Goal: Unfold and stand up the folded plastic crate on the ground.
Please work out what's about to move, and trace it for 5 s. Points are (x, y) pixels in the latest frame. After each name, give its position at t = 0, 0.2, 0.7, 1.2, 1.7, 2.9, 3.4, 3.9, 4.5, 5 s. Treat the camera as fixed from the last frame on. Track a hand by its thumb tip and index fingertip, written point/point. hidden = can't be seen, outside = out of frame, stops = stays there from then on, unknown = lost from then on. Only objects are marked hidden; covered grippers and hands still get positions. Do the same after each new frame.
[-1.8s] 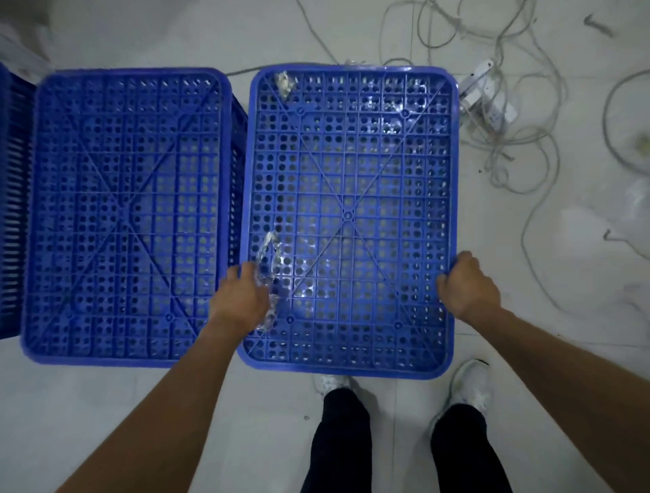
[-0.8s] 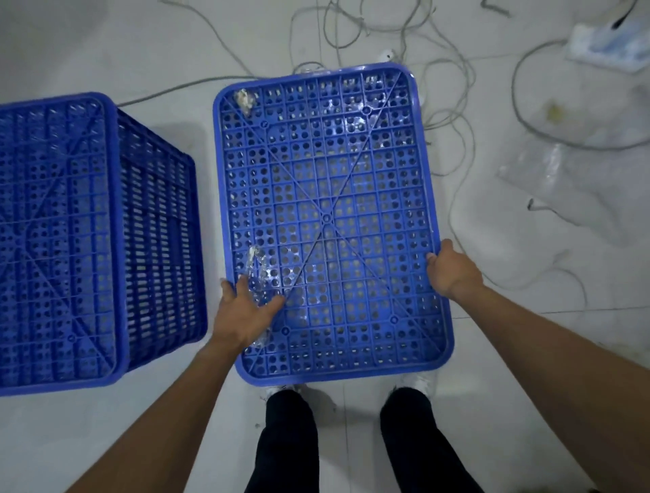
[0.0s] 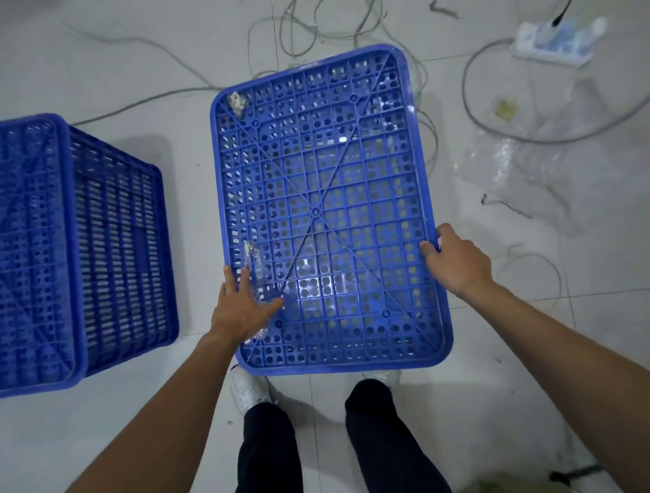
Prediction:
blue perforated plastic crate: (325, 215) (316, 214) (255, 234) (210, 242) (198, 248) (274, 221) (247, 221) (187, 239) (196, 252) (207, 248)
left hand: (285, 297)/(243, 266) (276, 289)/(229, 271) (243, 284)/(260, 282) (126, 292)/(128, 318) (124, 304)/(118, 322) (190, 301)/(197, 279) (191, 301)/(174, 284) (168, 290)/(185, 286) (119, 302)/(145, 315) (131, 306)/(155, 314)
right hand: (426, 239)/(439, 236) (406, 245)/(424, 247) (268, 268)/(296, 264) (330, 268)/(365, 263) (319, 279)/(298, 300) (368, 255)/(359, 281) (282, 272)/(282, 283) (170, 288)/(189, 290) (281, 273)/(296, 287) (292, 297)/(317, 295)

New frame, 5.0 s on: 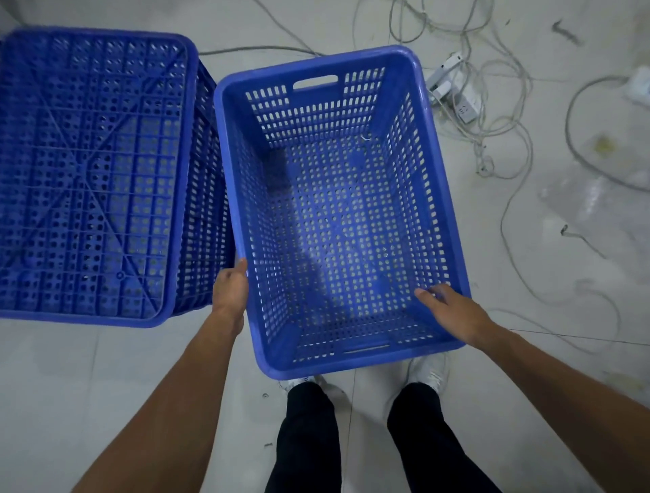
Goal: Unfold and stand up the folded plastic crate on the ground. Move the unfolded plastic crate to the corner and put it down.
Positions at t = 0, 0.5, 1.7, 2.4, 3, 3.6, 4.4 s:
blue perforated plastic crate: (338, 215) (342, 216) (371, 245) outside hidden hidden outside
left hand: (241, 258)/(252, 271) (243, 243)/(232, 235) (247, 250)/(232, 240) unknown
right hand: (418, 286)/(428, 289) (435, 220)/(452, 211) (484, 231)/(495, 229) unknown

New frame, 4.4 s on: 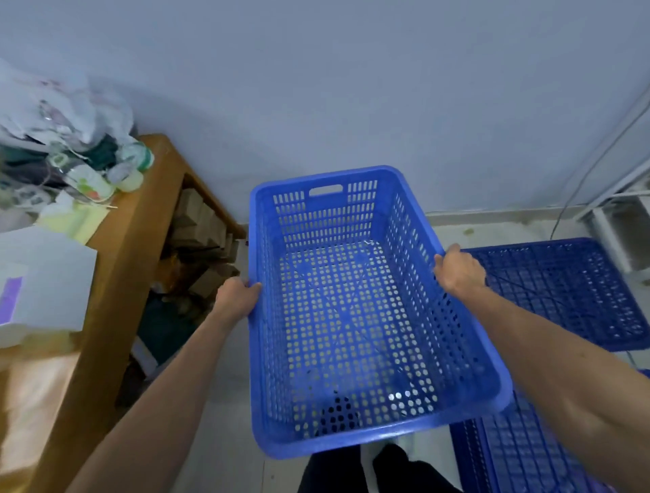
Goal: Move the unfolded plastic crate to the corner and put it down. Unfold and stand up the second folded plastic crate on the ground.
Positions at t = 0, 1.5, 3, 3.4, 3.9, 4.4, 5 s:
blue perforated plastic crate: (357, 307) (343, 264) (345, 252) (343, 246) stops
left hand: (260, 284)/(253, 296) (331, 293)/(341, 302) (333, 280)/(326, 288) (332, 280)/(321, 287) (332, 271)/(334, 271) (368, 259)/(365, 261) (423, 292)/(414, 296)
right hand: (441, 254)/(452, 259) (352, 213)/(352, 206) (370, 299)/(371, 292) (372, 292)/(370, 284) (394, 276)/(390, 272) (444, 270)/(445, 274) (543, 378)/(543, 386)

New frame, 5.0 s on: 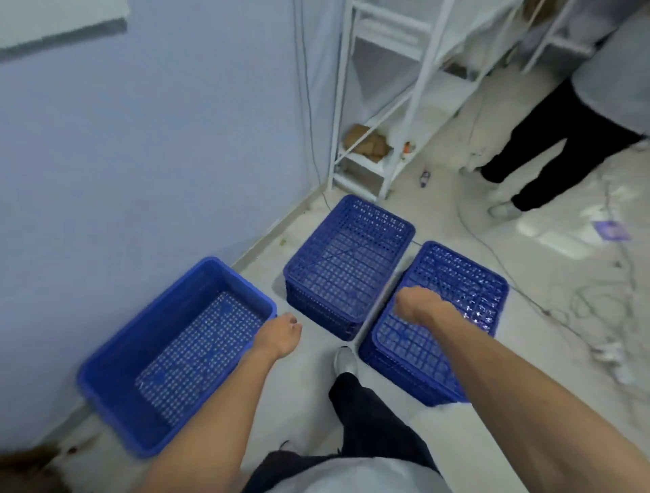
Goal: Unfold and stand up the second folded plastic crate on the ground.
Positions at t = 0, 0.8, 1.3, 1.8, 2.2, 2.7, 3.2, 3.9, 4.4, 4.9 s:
blue perforated plastic crate: (437, 320) (437, 320) (437, 320) (437, 320) (431, 314) (438, 319) (474, 344) (514, 367) (522, 367) (517, 347)
left hand: (296, 323)/(292, 332) (453, 341)/(439, 347) (447, 305)/(434, 310) (417, 300)/(413, 299) (399, 304)/(394, 294) (404, 306)/(398, 301) (445, 328)/(438, 323) (486, 353)/(479, 347) (498, 357)/(485, 355) (521, 360)/(521, 360)
right hand: (400, 304)/(404, 308) (575, 402)/(567, 404) (571, 382)/(567, 388) (501, 365)/(501, 361) (488, 351)/(496, 350) (492, 361)/(499, 361) (535, 390)/(540, 391) (586, 423)/(592, 424) (600, 419)/(602, 426) (574, 376)/(565, 373)

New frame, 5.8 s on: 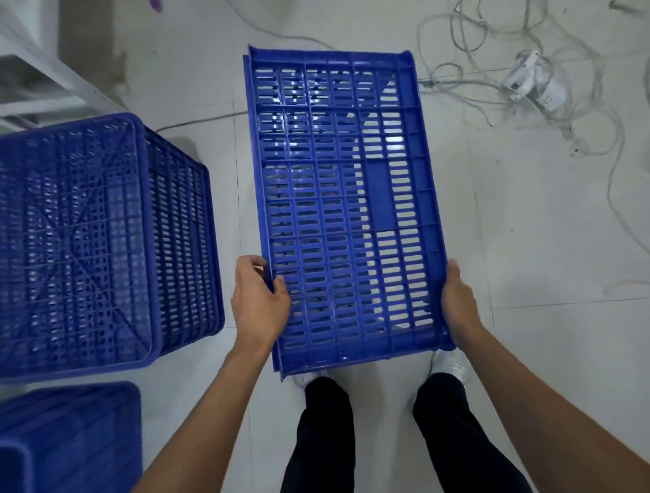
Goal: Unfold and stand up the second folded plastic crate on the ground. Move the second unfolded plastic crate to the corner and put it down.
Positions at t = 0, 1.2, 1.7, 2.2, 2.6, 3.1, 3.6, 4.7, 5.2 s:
blue perforated plastic crate: (347, 211) (442, 190) (398, 188) (357, 202) (346, 221) (328, 233) (321, 233) (345, 218) (371, 283)
left hand: (279, 275)/(265, 264) (349, 253)/(345, 232) (320, 276)/(312, 268) (315, 222)/(326, 217) (279, 239)/(284, 243) (257, 265)/(255, 269) (248, 270)/(248, 281) (203, 251)/(188, 242) outside
right hand: (453, 258)/(424, 279) (540, 242)/(509, 268) (461, 251)/(457, 262) (340, 281)/(349, 276) (308, 285)/(324, 284) (392, 212)/(408, 204) (405, 201)/(413, 189) (467, 152)/(484, 140) outside

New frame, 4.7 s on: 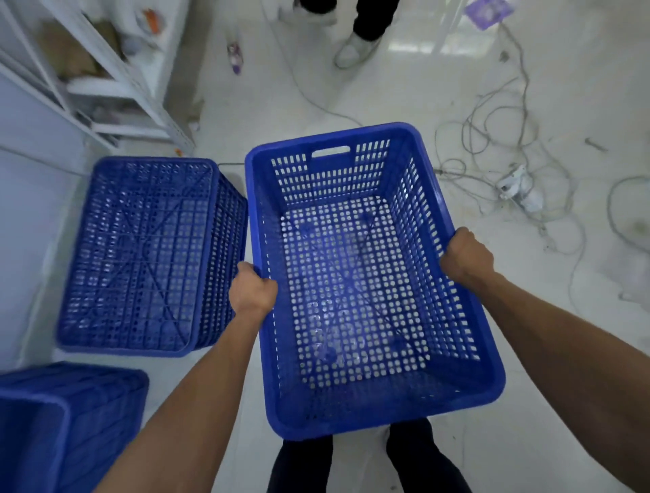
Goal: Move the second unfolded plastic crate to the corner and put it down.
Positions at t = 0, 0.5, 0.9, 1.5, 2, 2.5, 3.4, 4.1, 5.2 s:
blue perforated plastic crate: (364, 280) (384, 328) (258, 478) outside outside outside outside outside outside
left hand: (267, 282)/(258, 275) (172, 310)/(146, 313) outside outside outside outside outside outside outside
right hand: (447, 252)/(458, 246) (540, 212)/(548, 216) (388, 242)/(412, 235) outside outside outside outside outside outside

